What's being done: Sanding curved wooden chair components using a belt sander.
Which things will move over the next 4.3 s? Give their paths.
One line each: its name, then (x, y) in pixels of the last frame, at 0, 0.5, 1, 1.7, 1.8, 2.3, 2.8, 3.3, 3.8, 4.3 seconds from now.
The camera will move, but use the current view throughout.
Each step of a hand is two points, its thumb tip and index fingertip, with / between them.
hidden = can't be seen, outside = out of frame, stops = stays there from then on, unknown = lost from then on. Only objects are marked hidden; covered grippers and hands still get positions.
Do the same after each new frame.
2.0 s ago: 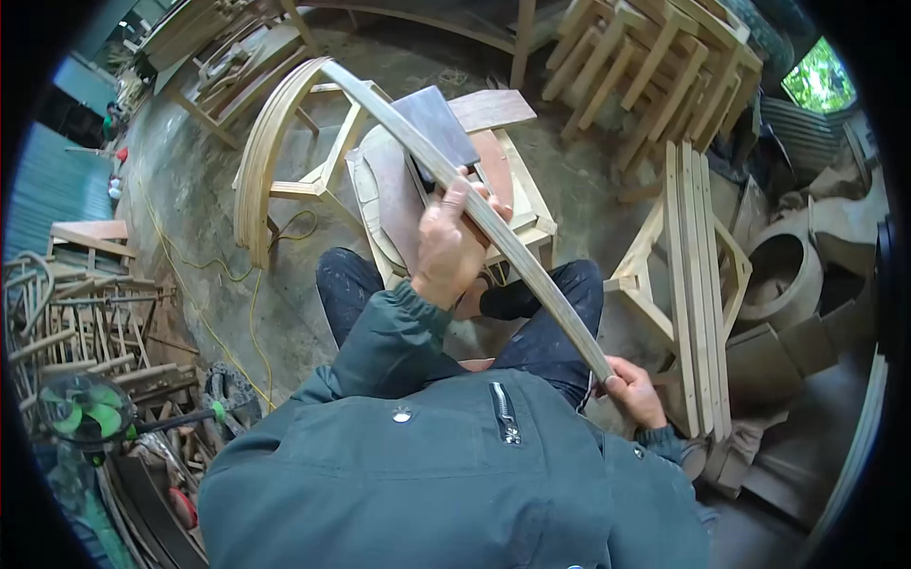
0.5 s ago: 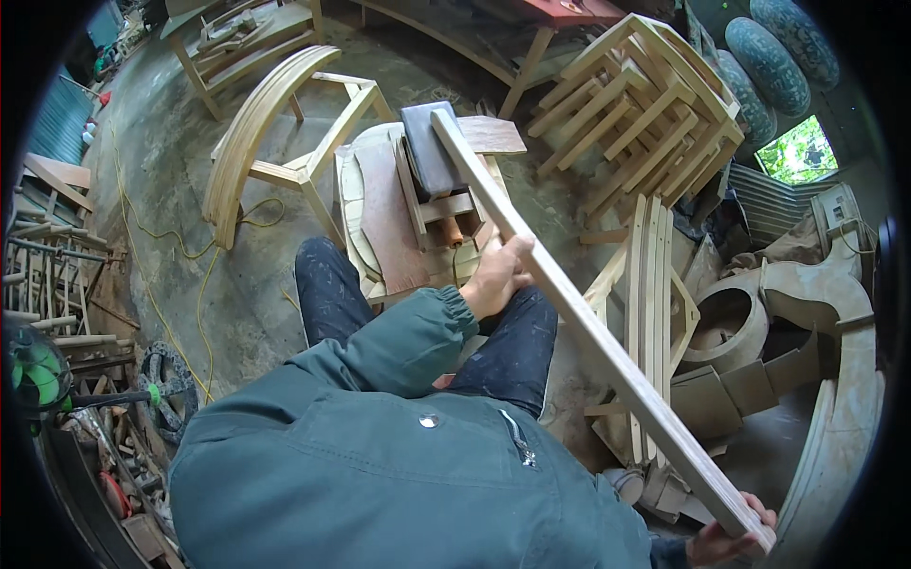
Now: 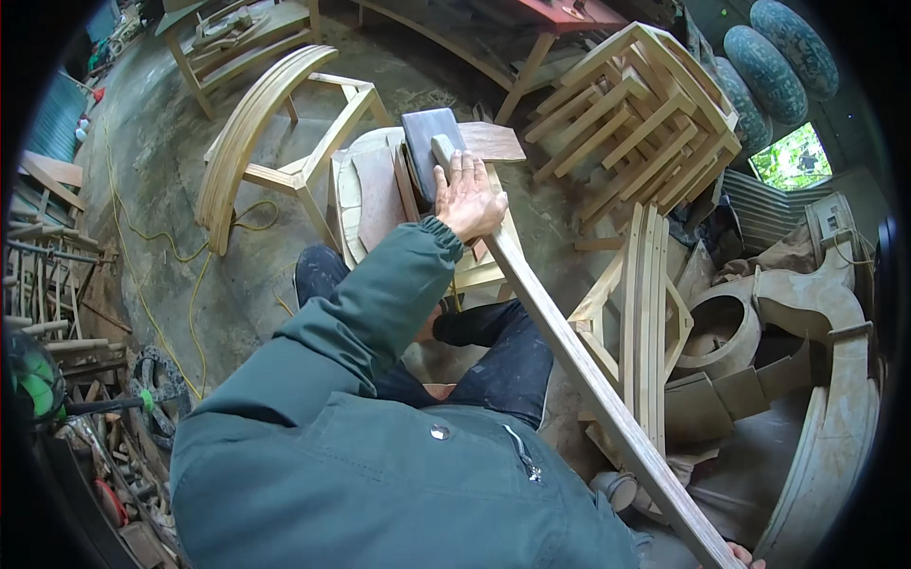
curved wooden chair rail: (541, 306) (507, 241) (481, 204) (452, 152) (445, 141) (470, 175) (493, 273) (490, 257) (458, 172) (431, 121)
left hand: (500, 196)/(472, 159) (466, 151)/(451, 121) (442, 101)/(433, 75) (427, 71)/(416, 47) (427, 72)/(416, 43) (451, 110)/(431, 74) (485, 210)/(454, 166) (485, 197)/(461, 156) (453, 125)/(433, 91) (430, 73)/(415, 38)
right hand: outside/(760, 561) (717, 550)/(723, 513) (627, 500)/(650, 468) (538, 355)/(565, 339) (530, 328)/(554, 313) (561, 391)/(580, 366) (612, 530)/(621, 490) (596, 520)/(604, 488) (559, 420)/(571, 375) (504, 330)/(504, 286)

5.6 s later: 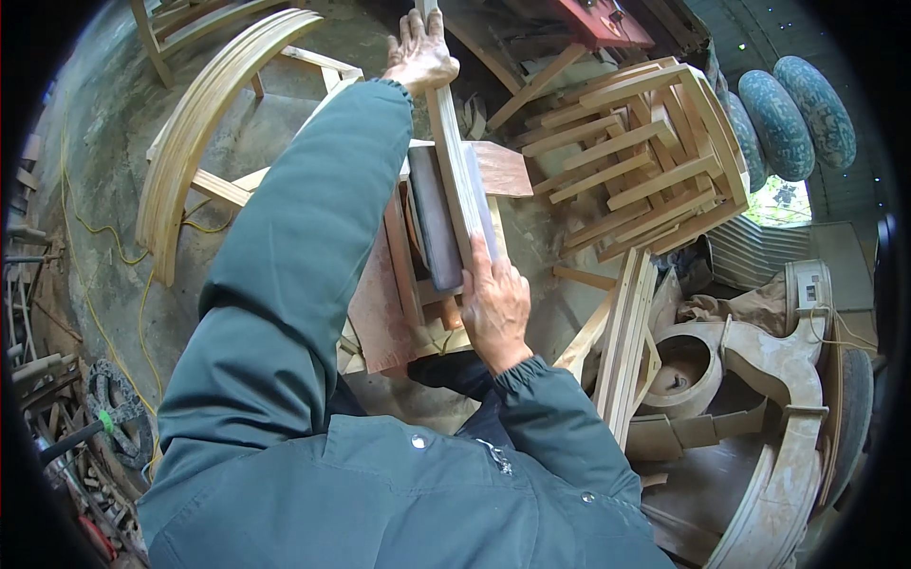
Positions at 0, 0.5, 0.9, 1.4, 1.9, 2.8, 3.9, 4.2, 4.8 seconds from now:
curved wooden chair rail: (440, 105) (490, 296) (504, 340) (460, 172) (435, 89) (455, 192) (444, 70) (454, 154) (491, 347)
left hand: (447, 56)/(430, 9) (489, 253)/(464, 191) (507, 293)/(482, 231) (460, 117)/(441, 64) (434, 19)/(398, 1) (453, 81)/(409, 53) (455, 7)/outside (464, 114)/(424, 62) (517, 381)/(499, 348)
right hand: (469, 276)/(481, 231) (551, 508)/(558, 484) (563, 539)/(570, 517) (512, 401)/(518, 367) (471, 242)/(473, 203) (521, 445)/(524, 418) (455, 230)/(470, 185) (481, 344)/(491, 306) (550, 534)/(566, 517)

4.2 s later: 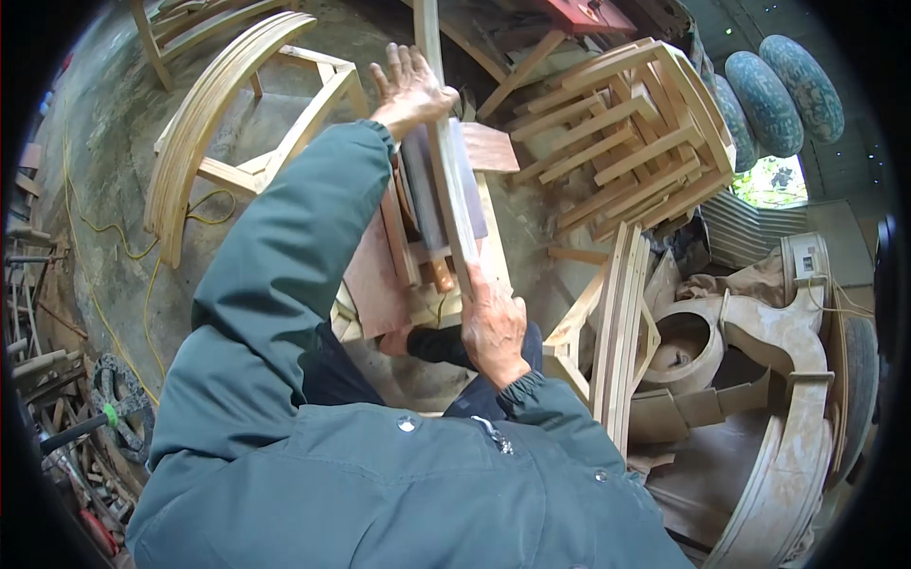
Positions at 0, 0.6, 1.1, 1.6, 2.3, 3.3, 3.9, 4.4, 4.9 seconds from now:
curved wooden chair rail: (437, 125) (480, 301) (541, 395) (519, 372) (445, 305) (474, 345) (483, 321) (504, 329) (544, 336)
left hand: (447, 93)/(409, 50) (508, 337)/(489, 306) (388, 222)/(395, 251) (349, 214)/(352, 232) (340, 213)/(375, 226) (408, 227)/(471, 252) (476, 247)/(497, 240) (490, 261)/(495, 267) (526, 264)/(535, 274)
right hand: (471, 300)/(477, 259) (554, 506)/(569, 485) (582, 440)/(613, 430) (593, 420)/(594, 396) (590, 410)/(573, 403) (558, 446)/(567, 437) (533, 467)/(542, 446) (573, 460)/(587, 454) (652, 472)/(651, 436)

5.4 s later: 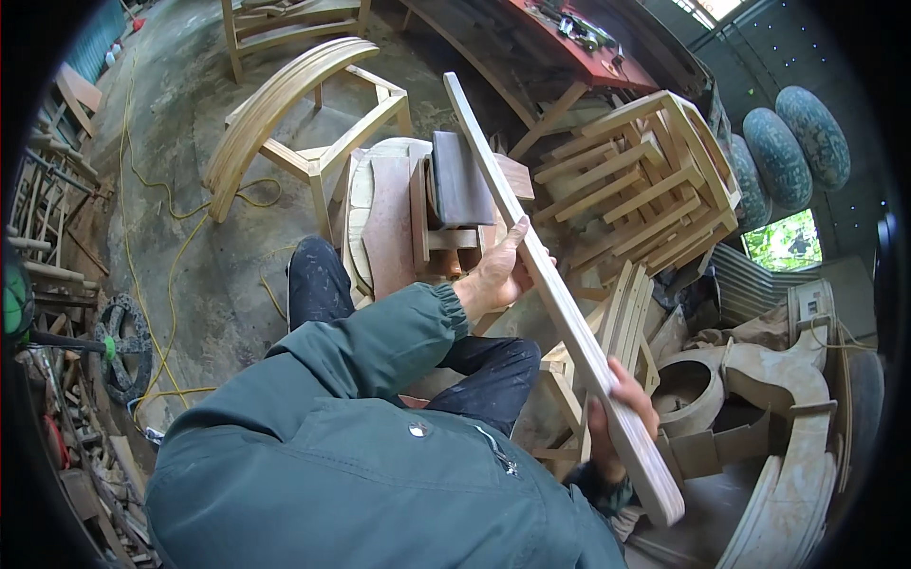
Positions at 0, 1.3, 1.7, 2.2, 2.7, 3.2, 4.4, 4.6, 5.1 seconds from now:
curved wooden chair rail: (538, 263) (546, 288) (488, 176) (444, 104) (497, 226) (546, 308) (512, 257) (522, 307) (531, 285)
left hand: (520, 218)/(532, 238) (515, 264)/(533, 276) (419, 245)/(433, 247) (371, 245)/(383, 244) (460, 237)/(478, 250) (527, 291)/(538, 300) (505, 247)/(512, 257) (539, 298)/(532, 303) (545, 322)/(540, 315)
right hand: (595, 399)/(615, 382) (605, 485)/(626, 479) (519, 276)/(508, 255) (459, 145)/(470, 131) (539, 367)/(550, 351) (580, 465)/(600, 456) (546, 378)/(553, 360) (562, 478)/(568, 464) (544, 456)/(541, 427)

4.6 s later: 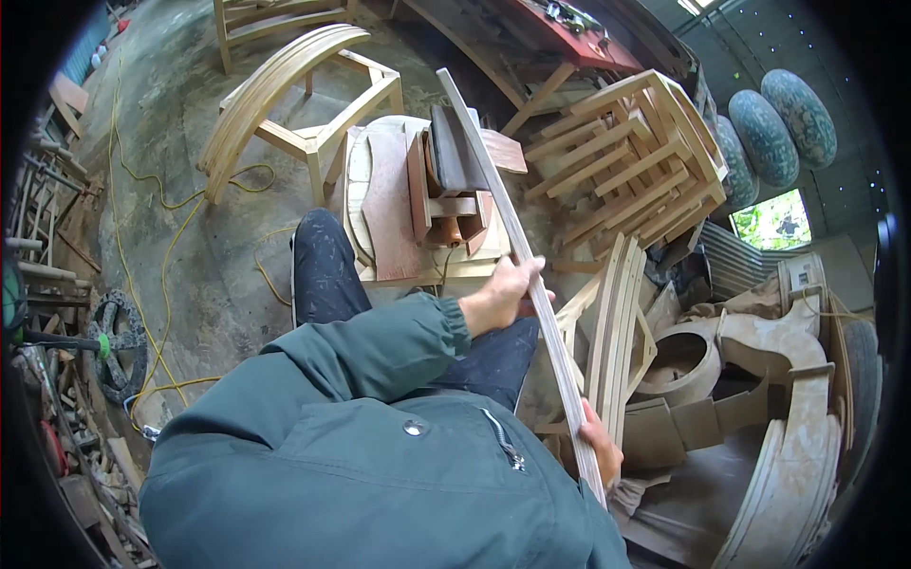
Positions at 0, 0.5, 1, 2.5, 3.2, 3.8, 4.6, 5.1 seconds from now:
curved wooden chair rail: (527, 263) (533, 243) (492, 134) (480, 132) (482, 223) (518, 197) (440, 88) (489, 196)
left hand: (542, 255)/(535, 263) (548, 279)/(543, 275) (427, 224)/(431, 223) (376, 224)/(383, 220) (437, 257)/(443, 257) (384, 230)/(392, 226) (363, 231)/(370, 227) (453, 237)/(463, 242)
right hand: (578, 433)/(583, 417) (559, 410)/(552, 384) (501, 197)/(506, 182) (494, 181)/(506, 148) (553, 387)/(562, 352) (559, 386)/(577, 361) (490, 148)/(483, 122) (556, 356)/(558, 315)

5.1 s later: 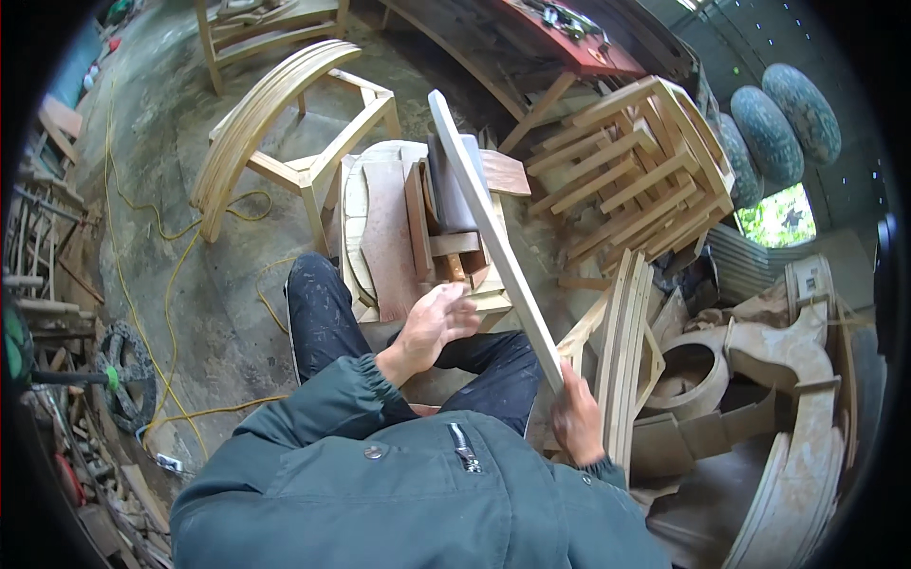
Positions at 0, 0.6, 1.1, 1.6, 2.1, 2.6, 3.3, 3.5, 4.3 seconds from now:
curved wooden chair rail: (491, 235) (508, 369) (519, 346) (554, 341) (566, 224) (550, 327) (532, 301) (526, 282) (525, 329)
left hand: (455, 285)/(465, 287) (406, 155)/(422, 166) (387, 226)/(390, 234) (393, 177)/(404, 197) (599, 154)/(590, 156) (558, 339)/(572, 335) (504, 225)/(482, 182) (493, 192)/(470, 153) (497, 244)/(475, 199)
right hand: (562, 396)/(563, 359) (623, 465)/(627, 459) (619, 433)/(626, 423) (612, 439)/(626, 418) (564, 416)/(580, 397) (620, 462)/(653, 432) (538, 492)/(558, 468) (535, 462)/(555, 439) (533, 504)/(557, 479)

